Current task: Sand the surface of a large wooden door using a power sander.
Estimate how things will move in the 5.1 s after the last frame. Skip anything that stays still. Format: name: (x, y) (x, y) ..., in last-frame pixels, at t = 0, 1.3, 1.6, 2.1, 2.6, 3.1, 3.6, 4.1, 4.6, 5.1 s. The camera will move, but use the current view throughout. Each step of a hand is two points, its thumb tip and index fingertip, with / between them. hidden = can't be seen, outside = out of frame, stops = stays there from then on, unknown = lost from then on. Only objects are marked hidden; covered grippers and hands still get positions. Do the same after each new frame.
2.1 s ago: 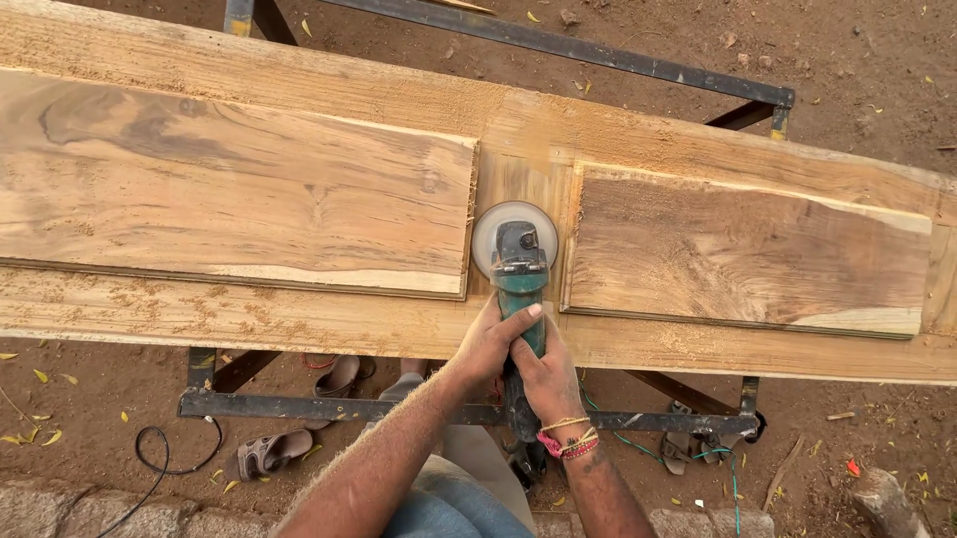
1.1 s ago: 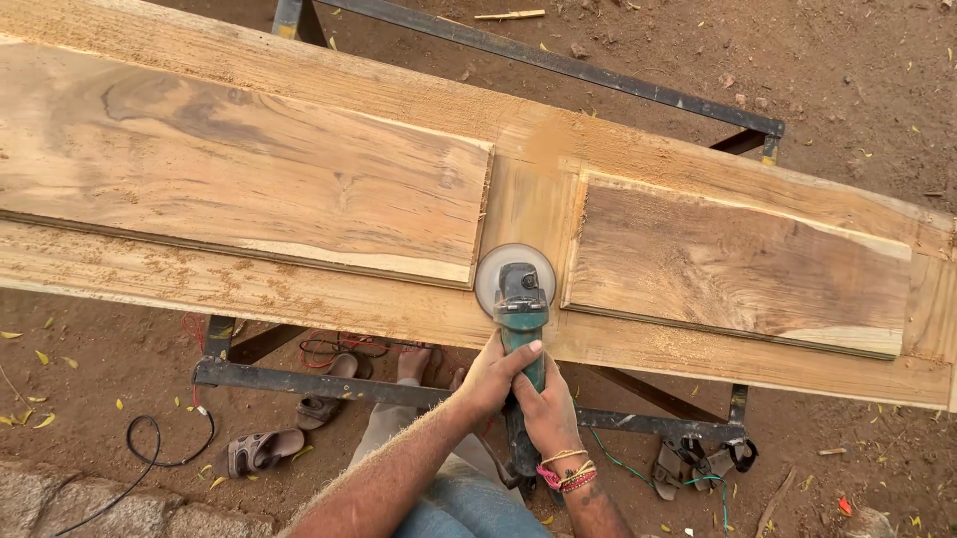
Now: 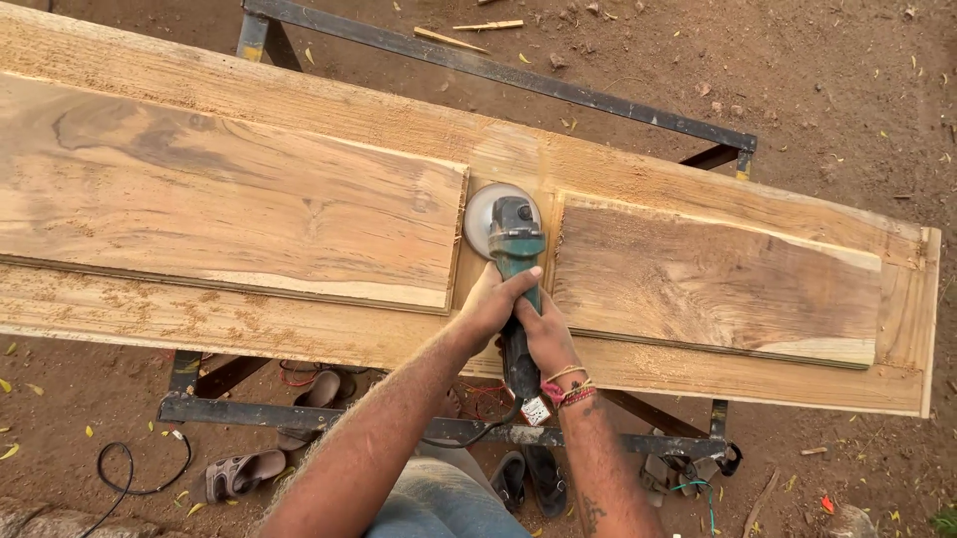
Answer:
teal power disc sander: (516, 269) (498, 326) (492, 412) (515, 441) (376, 421) (459, 411) (359, 428) (543, 456) (569, 443) (586, 428)
left hand: (536, 271)/(532, 274) (515, 341)/(507, 334) (511, 426)/(500, 402) (534, 460)/(523, 433) (392, 433)/(394, 410) (477, 428)/(471, 417) (377, 439)/(382, 423) (559, 481)/(551, 454) (592, 465)/(580, 445) (610, 447)/(596, 425)
right hand: (517, 294)/(508, 291) (494, 363)/(486, 349) (487, 447)/(482, 423) (508, 472)/(502, 446) (376, 458)/(380, 427) (458, 447)/(453, 426) (361, 467)/(369, 434) (530, 487)/(532, 459) (564, 482)/(560, 452) (592, 473)/(584, 439)

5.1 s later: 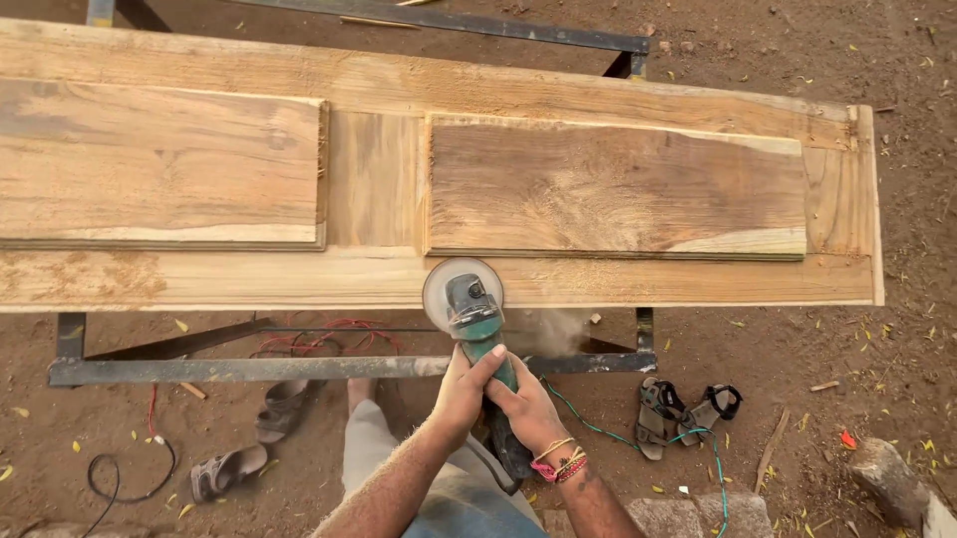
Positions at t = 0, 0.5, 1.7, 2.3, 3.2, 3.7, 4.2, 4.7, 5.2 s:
teal power disc sander: (478, 338) (625, 324) (602, 329) (758, 325) (535, 342) (529, 358) (713, 353) (633, 343) (393, 347)
left hand: (494, 347)/(492, 336) (645, 337)/(624, 331) (626, 334)/(609, 325) (794, 333)/(761, 324) (556, 346)/(541, 332) (560, 363)/(551, 365) (745, 369)/(730, 372) (667, 364)/(653, 353) (431, 341)/(427, 346)
right hand: (485, 379)/(488, 354) (621, 359)/(612, 344) (622, 362)/(604, 346) (772, 362)/(749, 347) (570, 388)/(549, 348) (561, 404)/(550, 361) (725, 399)/(714, 374) (641, 392)/(634, 362) (428, 384)/(424, 346)

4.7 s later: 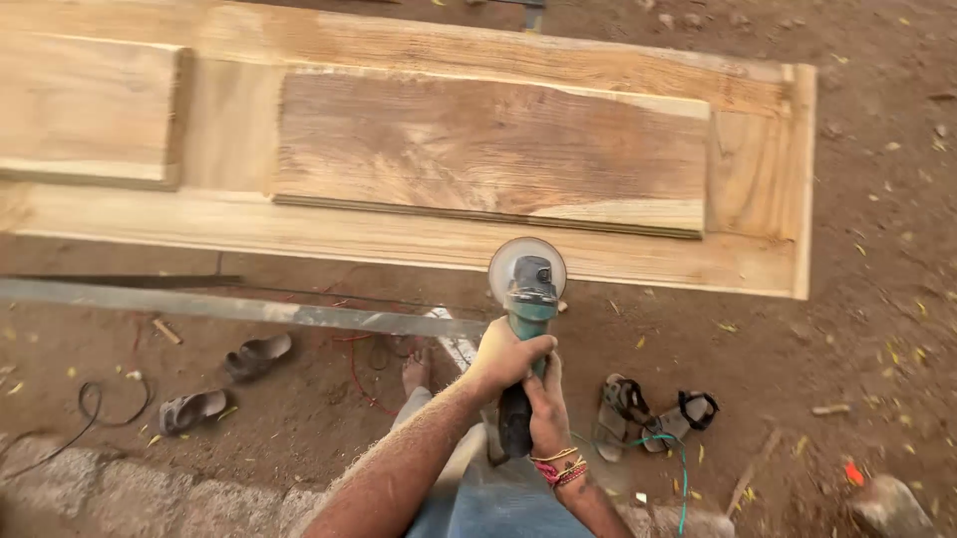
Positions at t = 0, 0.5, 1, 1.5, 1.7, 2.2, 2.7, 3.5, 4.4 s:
teal power disc sander: (528, 318) (271, 296) (442, 308) (551, 318) (576, 320) (491, 313) (683, 314) (723, 295) (723, 247)
left hand: (551, 341)/(546, 330) (306, 293)/(311, 299) (470, 319)/(467, 321) (577, 338)/(569, 339) (598, 340)/(589, 343) (520, 319)/(515, 327) (719, 330)/(705, 334) (755, 314)/(735, 309) (750, 264)/(736, 266)
right hand: (529, 369)/(537, 340) (297, 333)/(313, 300) (462, 353)/(464, 322) (559, 368)/(561, 341) (578, 367)/(574, 345) (516, 360)/(516, 321) (701, 362)/(689, 336) (737, 342)/(725, 318) (733, 287)/(727, 267)

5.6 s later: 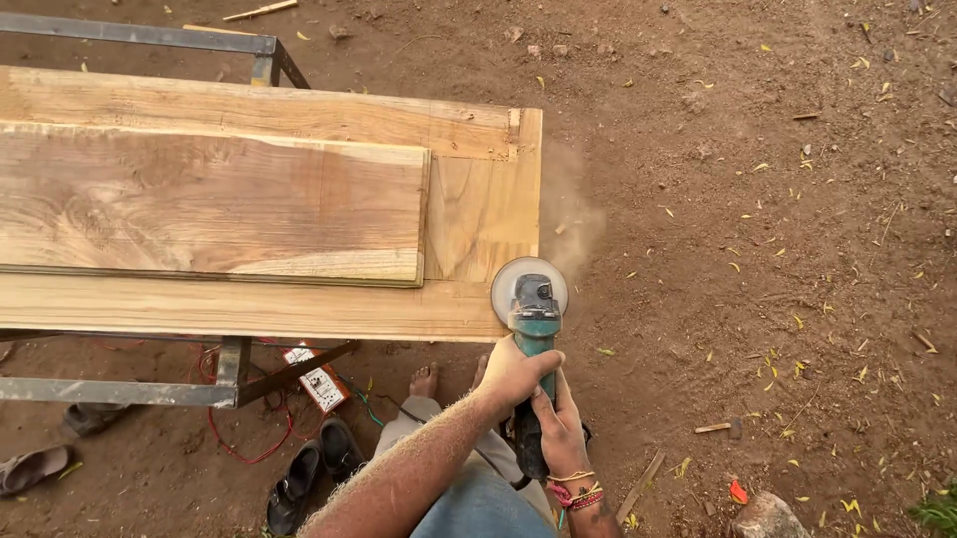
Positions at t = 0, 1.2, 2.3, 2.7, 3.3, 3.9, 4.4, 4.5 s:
teal power disc sander: (534, 338) (499, 358) (401, 389) (556, 381) (355, 369) (495, 356) (366, 354) (321, 349)
left hand: (557, 358)/(545, 356) (521, 378)/(510, 370) (432, 402)/(430, 401) (576, 404)/(564, 387) (391, 372)/(389, 376) (522, 369)/(516, 368) (400, 354)/(400, 360) (353, 342)/(357, 354)
right hand: (534, 385)/(542, 355) (505, 407)/(507, 377) (415, 446)/(431, 401) (550, 435)/(554, 409) (383, 417)/(396, 376) (509, 403)/(505, 377) (392, 392)/(390, 364) (349, 380)/(345, 355)

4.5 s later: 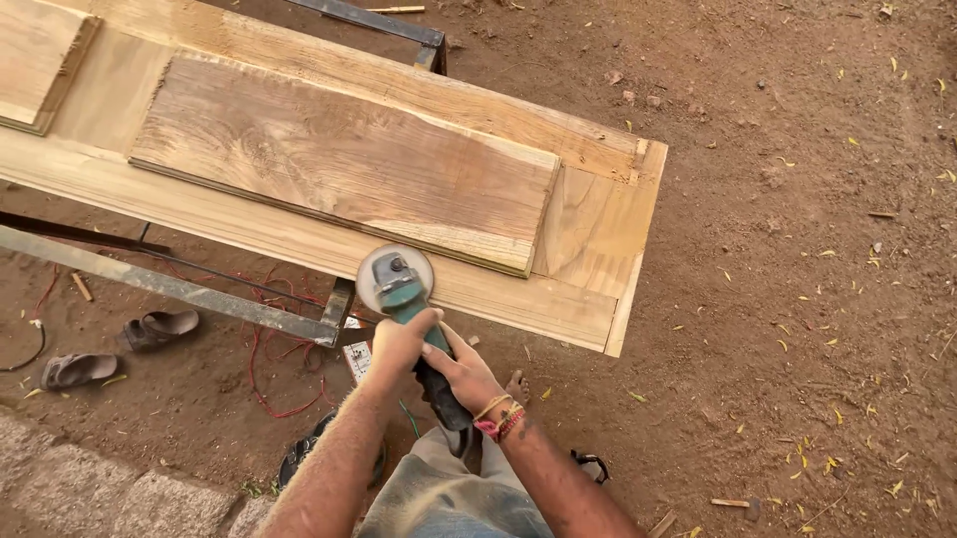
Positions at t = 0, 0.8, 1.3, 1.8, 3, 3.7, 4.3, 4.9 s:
teal power disc sander: (405, 311) (561, 348) (612, 315) (602, 312) (659, 298) (690, 251) (719, 276) (708, 328)
left hand: (436, 312)/(433, 325) (587, 365)/(580, 368) (633, 341)/(622, 334) (623, 336)/(614, 334) (696, 315)/(676, 319) (728, 254)/(707, 258) (756, 280)/(733, 279) (753, 331)/(736, 335)
right hand: (427, 346)/(423, 323) (573, 395)/(567, 373) (607, 357)/(609, 337) (599, 353)/(601, 333) (681, 350)/(670, 326) (726, 289)/(700, 267) (759, 318)/(730, 301) (761, 358)/(727, 331)

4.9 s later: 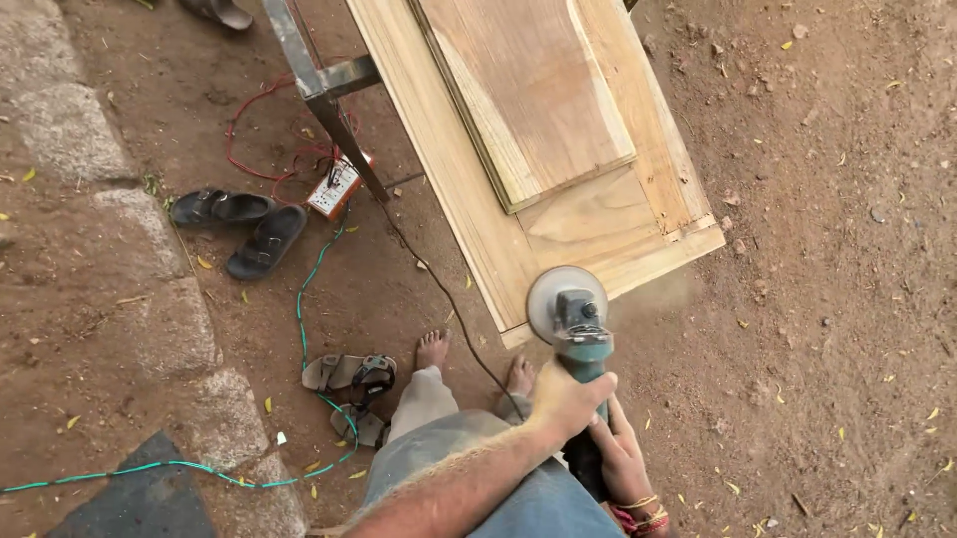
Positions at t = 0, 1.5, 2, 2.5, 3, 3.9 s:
teal power disc sander: (582, 356) (552, 320) (666, 267) (591, 278) (609, 265) (638, 273)
left hand: (610, 378)/(594, 375) (576, 325)/(568, 328) (694, 281)/(680, 283) (624, 288)/(612, 296) (644, 268)/(633, 276) (674, 279)/(657, 279)
right hand: (592, 417)/(590, 384) (577, 367)/(566, 330) (672, 313)/(660, 295) (621, 324)/(614, 294) (643, 306)/(625, 273) (673, 302)/(641, 288)

